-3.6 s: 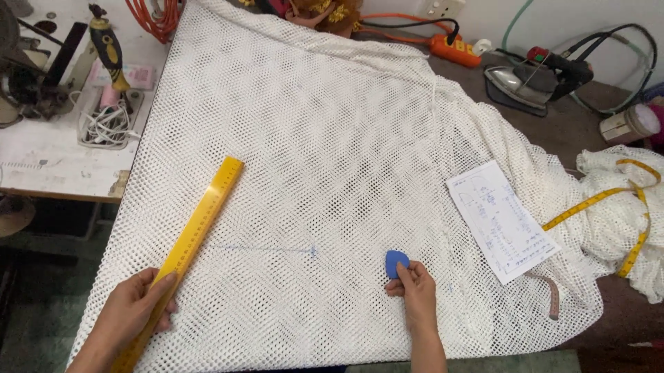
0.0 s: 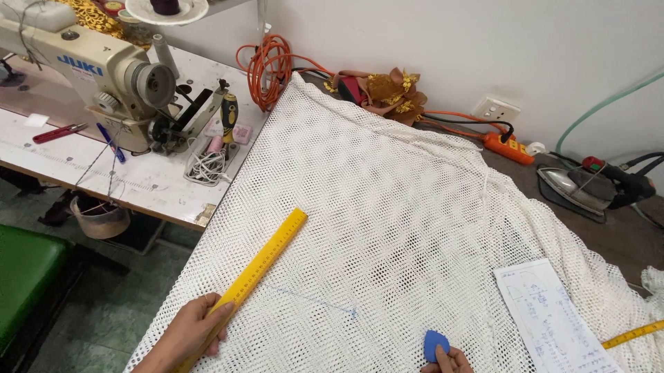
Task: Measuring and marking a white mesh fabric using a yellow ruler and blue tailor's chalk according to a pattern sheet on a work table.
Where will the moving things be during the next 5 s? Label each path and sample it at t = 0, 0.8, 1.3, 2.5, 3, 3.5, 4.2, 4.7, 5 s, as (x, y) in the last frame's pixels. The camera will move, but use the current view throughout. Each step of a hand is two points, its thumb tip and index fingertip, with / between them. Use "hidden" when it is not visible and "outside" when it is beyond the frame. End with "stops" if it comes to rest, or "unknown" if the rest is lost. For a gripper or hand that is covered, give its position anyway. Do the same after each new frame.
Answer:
yellow ruler: (230, 300) (231, 301) (230, 300) hidden hidden (226, 293) (324, 337) (419, 294) (456, 274)
blue tailor's chalk: hidden (436, 346) (436, 348) (435, 345) (435, 347) (435, 348) (502, 315) (498, 300) (490, 300)

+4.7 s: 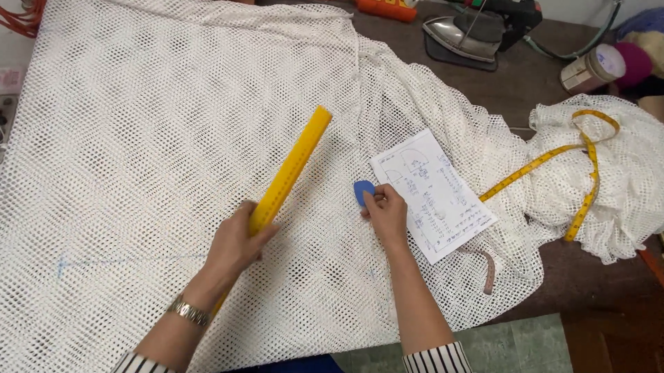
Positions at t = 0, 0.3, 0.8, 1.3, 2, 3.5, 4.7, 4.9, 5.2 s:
yellow ruler: (260, 220) (310, 182) (323, 182) (324, 183) (292, 223) (219, 337) (205, 340) (191, 345) (126, 361)
blue tailor's chalk: (364, 194) (358, 195) (348, 196) (353, 206) (398, 243) (356, 246) (351, 237) (341, 236) (316, 231)
left hand: (282, 230)/(266, 216) (326, 190)/(311, 166) (340, 189)/(325, 168) (338, 189)/(324, 168) (307, 230)/(295, 218) (231, 337)/(224, 321) (216, 339)/(210, 327) (202, 341)/(195, 326) (144, 355)/(135, 335)
right hand: (364, 195)/(367, 198) (357, 196)/(360, 197) (349, 199)/(352, 200) (355, 211)/(357, 211) (400, 245)/(401, 248) (356, 247)/(358, 250) (351, 238)/(354, 239) (341, 237)/(350, 235) (317, 233)/(325, 230)

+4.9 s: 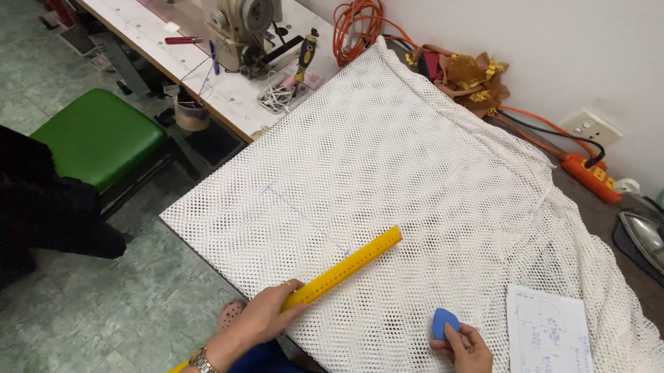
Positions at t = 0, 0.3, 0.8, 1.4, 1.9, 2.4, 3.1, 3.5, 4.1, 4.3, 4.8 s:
yellow ruler: (296, 301) (260, 274) (143, 211) stops
blue tailor's chalk: (445, 324) (426, 303) (369, 269) (338, 288) (329, 301) (323, 302) stops
left hand: (307, 306)/(304, 292) (275, 280)/(273, 263) (157, 207)/(166, 218) (159, 211)/(155, 219) (160, 215)/(154, 221) (159, 219)/(152, 223) (159, 226)/(152, 224) (159, 225)/(152, 224) (160, 224)/(154, 222) stops
right hand: (446, 325)/(454, 330) (427, 305)/(434, 308) (371, 271)/(377, 272) (338, 289)/(346, 293) (327, 302)/(334, 304) (321, 304)/(325, 305) stops

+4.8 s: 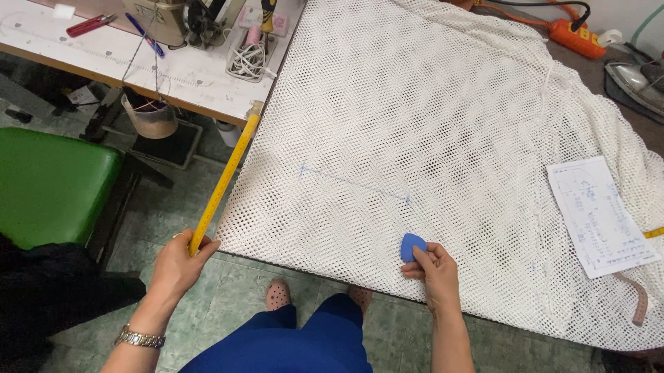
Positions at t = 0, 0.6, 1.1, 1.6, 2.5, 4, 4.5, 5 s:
yellow ruler: (194, 247) (194, 247) (194, 245) (193, 245) (193, 244) hidden (303, 264) (289, 268)
blue tailor's chalk: (413, 248) (412, 248) (412, 248) (412, 247) (412, 248) (404, 241) (398, 243) (394, 244)
left hand: (219, 242)/(209, 249) (218, 242)/(208, 249) (219, 248)/(207, 249) (216, 243)/(206, 251) (219, 239)/(200, 224) unknown
right hand: (414, 250)/(416, 249) (414, 250)/(415, 249) (413, 249)/(415, 249) (413, 249)/(415, 249) (413, 251)/(414, 248) (405, 240)/(408, 241) (398, 242)/(400, 242) (396, 243)/(397, 245)

